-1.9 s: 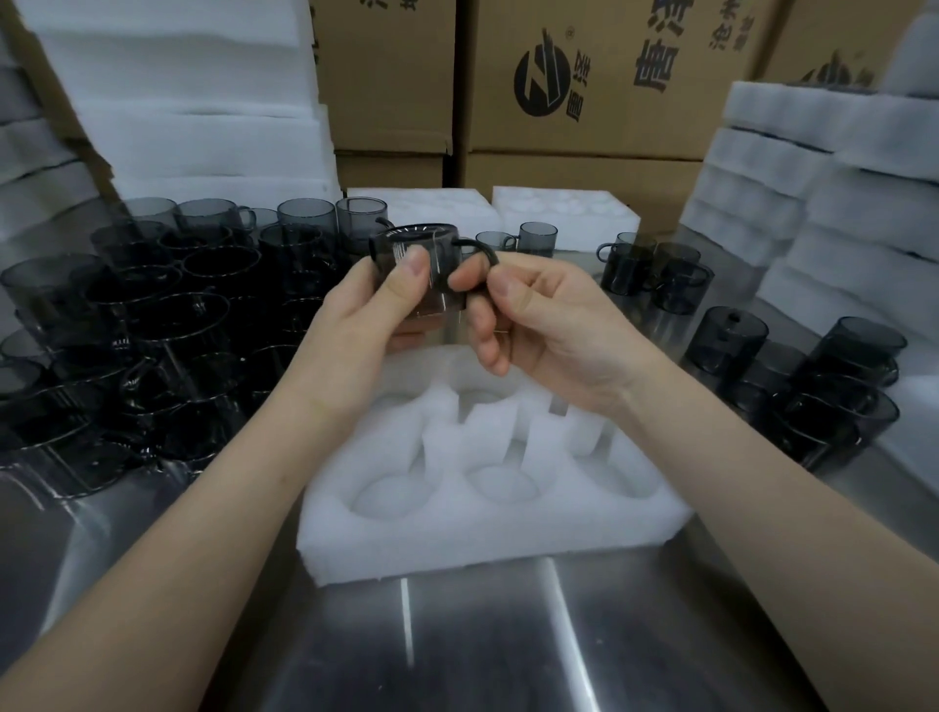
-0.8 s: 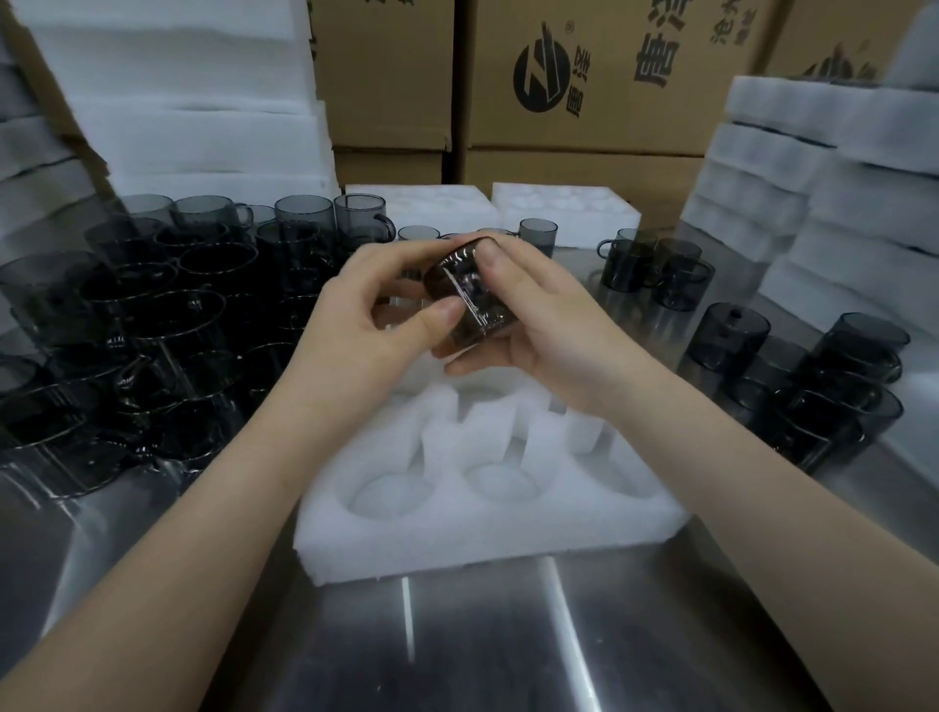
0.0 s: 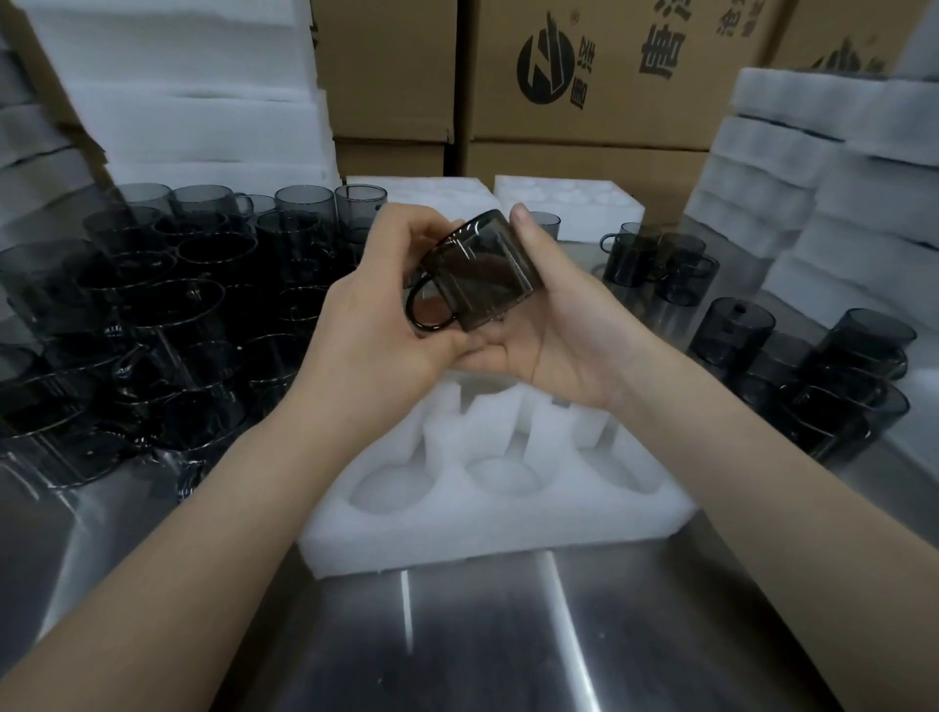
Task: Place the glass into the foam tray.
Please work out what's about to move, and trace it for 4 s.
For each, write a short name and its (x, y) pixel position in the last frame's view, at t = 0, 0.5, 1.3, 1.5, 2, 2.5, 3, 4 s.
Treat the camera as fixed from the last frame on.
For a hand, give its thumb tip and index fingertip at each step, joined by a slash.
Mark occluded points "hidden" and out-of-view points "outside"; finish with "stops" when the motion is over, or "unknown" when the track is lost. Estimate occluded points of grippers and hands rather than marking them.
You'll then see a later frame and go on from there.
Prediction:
smoky glass mug: (480, 270) (490, 287) (444, 261) (459, 266) (396, 328) (364, 356) (361, 368) (364, 380)
left hand: (478, 341)/(456, 242) (495, 362)/(494, 231) (463, 274)/(430, 180) (399, 222)/(427, 196) (300, 212)/(380, 260) (313, 222)/(390, 264) (299, 215)/(362, 246) (355, 262)/(388, 257)
right hand: (502, 214)/(428, 263) (491, 226)/(421, 269) (507, 204)/(430, 247) (478, 254)/(468, 240) (475, 346)/(367, 310) (380, 371)/(326, 364) (371, 383)/(318, 349) (357, 378)/(314, 343)

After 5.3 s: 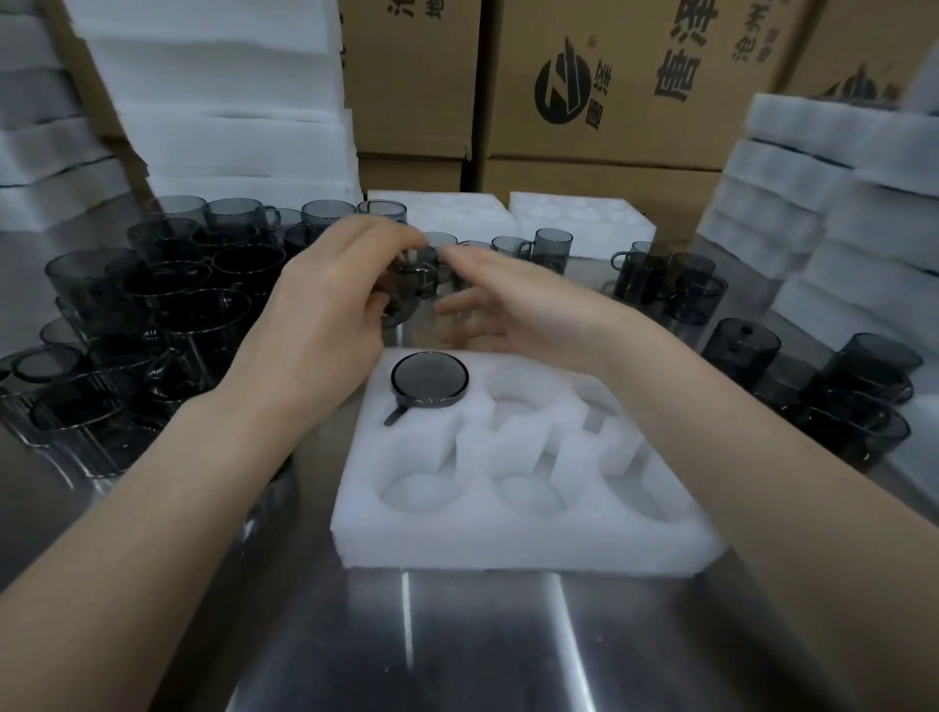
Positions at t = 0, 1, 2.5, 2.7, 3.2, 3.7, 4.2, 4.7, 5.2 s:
smoky glass mug: (401, 285) (473, 267) (490, 311) (488, 313) (461, 276) (454, 296) (466, 274) (478, 307) (466, 278)
left hand: (361, 302)/(420, 237) (488, 316)/(491, 246) (503, 360)/(490, 280) (496, 363)/(494, 293) (482, 329)/(451, 218) (462, 338)/(450, 257) (454, 311)/(446, 252) (481, 347)/(471, 280) (495, 310)/(458, 226)
right hand: (439, 252)/(420, 259) (500, 251)/(484, 251) (480, 251)/(504, 282) (445, 307)/(484, 289) (497, 269)/(451, 248) (466, 291)/(464, 261) (496, 273)/(468, 235) (493, 253)/(508, 283) (479, 262)/(456, 257)

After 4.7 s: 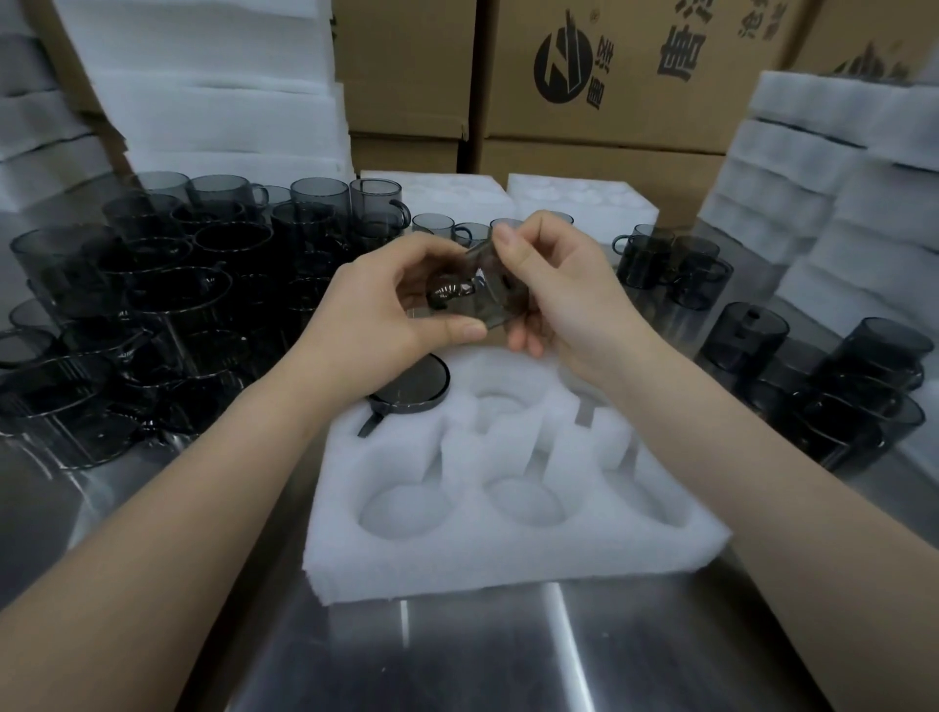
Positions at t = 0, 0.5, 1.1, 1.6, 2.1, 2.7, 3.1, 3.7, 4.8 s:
smoky glass mug: (477, 288) (464, 256) (477, 267) (496, 257) (495, 268) (487, 272) (502, 290) (481, 283) (476, 290)
left hand: (480, 330)/(470, 259) (496, 289)/(456, 200) (499, 314)/(472, 225) (486, 314)/(474, 210) (511, 327)/(490, 225) (513, 327)/(479, 190) (492, 335)/(508, 213) (493, 331)/(505, 219) (487, 326)/(465, 261)
right hand: (493, 230)/(509, 261) (479, 239)/(454, 235) (485, 227)/(465, 220) (525, 201)/(468, 214) (508, 216)/(455, 254) (501, 232)/(455, 229) (507, 226)/(485, 226) (507, 215)/(489, 256) (514, 203)/(537, 289)

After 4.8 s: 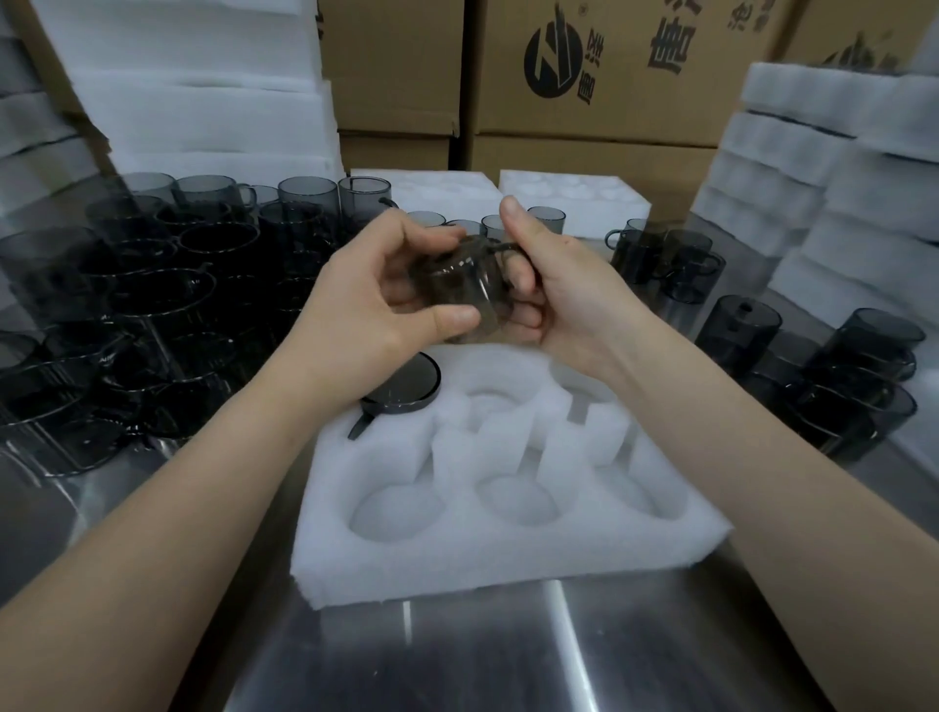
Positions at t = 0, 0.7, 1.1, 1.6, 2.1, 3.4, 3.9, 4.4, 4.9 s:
smoky glass mug: (465, 288) (481, 270) (501, 350) (500, 363) (495, 377) stops
smoky glass mug: hidden hidden hidden hidden hidden (402, 268) (476, 245) (461, 265) (480, 294)
left hand: (477, 323)/(453, 258) (487, 326)/(455, 224) (416, 316)/(465, 318) (426, 317)/(465, 329) (405, 296)/(440, 297) (391, 283)/(412, 262) (473, 303)/(430, 158) (478, 316)/(450, 211) (500, 333)/(476, 231)
right hand: (502, 198)/(526, 285) (489, 258)/(471, 217) (497, 380)/(464, 312) (478, 405)/(441, 334) (481, 414)/(455, 372) (477, 265)/(470, 243) (506, 232)/(481, 223) (483, 240)/(494, 254) (444, 279)/(492, 261)

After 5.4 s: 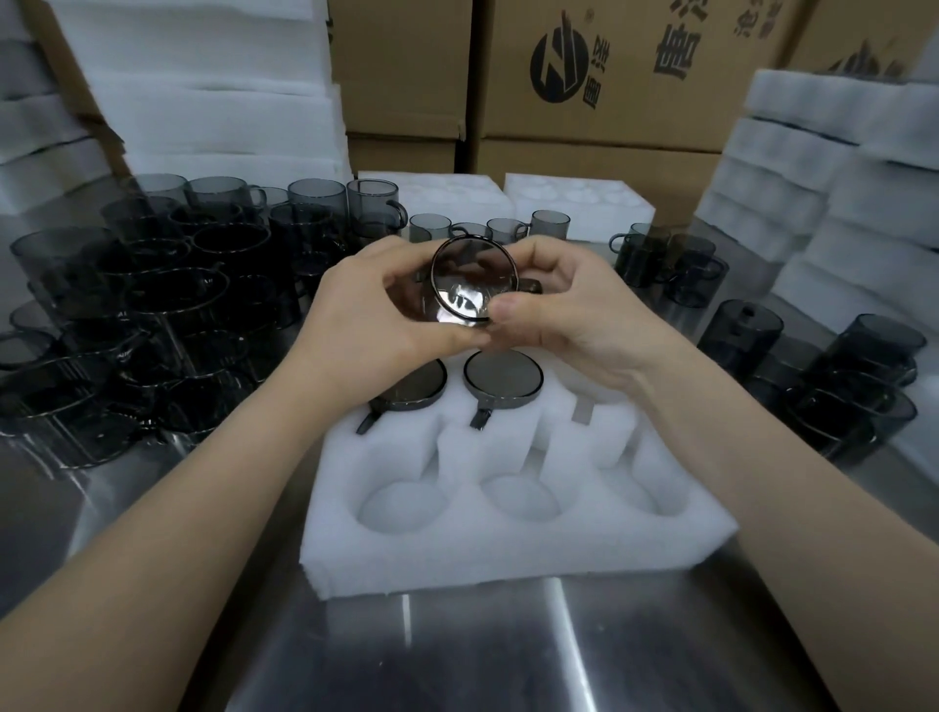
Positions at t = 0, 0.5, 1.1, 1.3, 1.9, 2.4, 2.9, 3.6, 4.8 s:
smoky glass mug: (469, 283) (480, 297) (466, 276) (457, 270) (445, 263) (446, 277) (459, 284) (459, 275) (486, 285)
left hand: (502, 334)/(490, 240) (488, 350)/(490, 241) (490, 333)/(481, 242) (474, 319)/(459, 208) (476, 300)/(453, 216) (457, 285)/(458, 244) (485, 324)/(463, 223) (464, 320)/(441, 243) (461, 326)/(482, 217)
right hand: (485, 312)/(480, 271) (488, 252)/(517, 280) (465, 279)/(506, 266) (502, 242)/(489, 287) (498, 250)/(494, 302) (508, 254)/(491, 290) (516, 215)/(516, 314) (483, 280)/(477, 224) (518, 225)/(531, 259)

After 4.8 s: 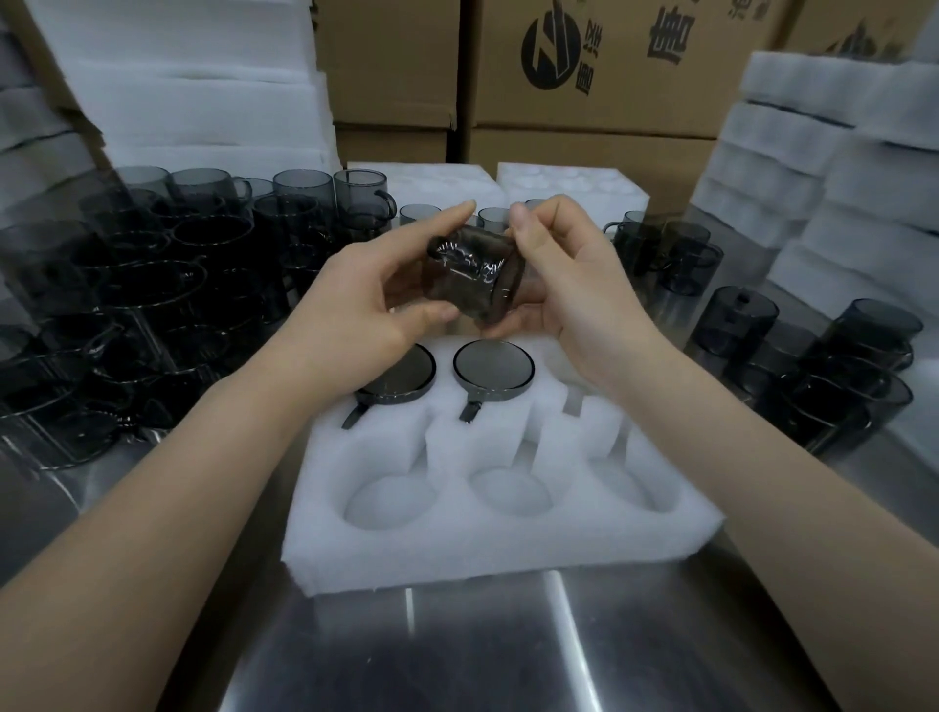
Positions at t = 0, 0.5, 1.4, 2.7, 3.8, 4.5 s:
smoky glass mug: (474, 275) (478, 266) (490, 258) (505, 291) (504, 268) (551, 298)
white six-slot foam tray: (497, 458) (497, 458) (497, 458) (497, 458) (497, 458) (477, 423)
left hand: (449, 317)/(468, 204) (501, 312)/(485, 190) (510, 326)/(505, 197) (507, 329)/(528, 205) (518, 319)/(496, 171) (486, 393)/(474, 331)
right hand: (506, 211)/(520, 247) (452, 252)/(453, 227) (517, 186)/(450, 196) (496, 223)/(463, 229) (517, 220)/(493, 201) (519, 265)/(525, 245)

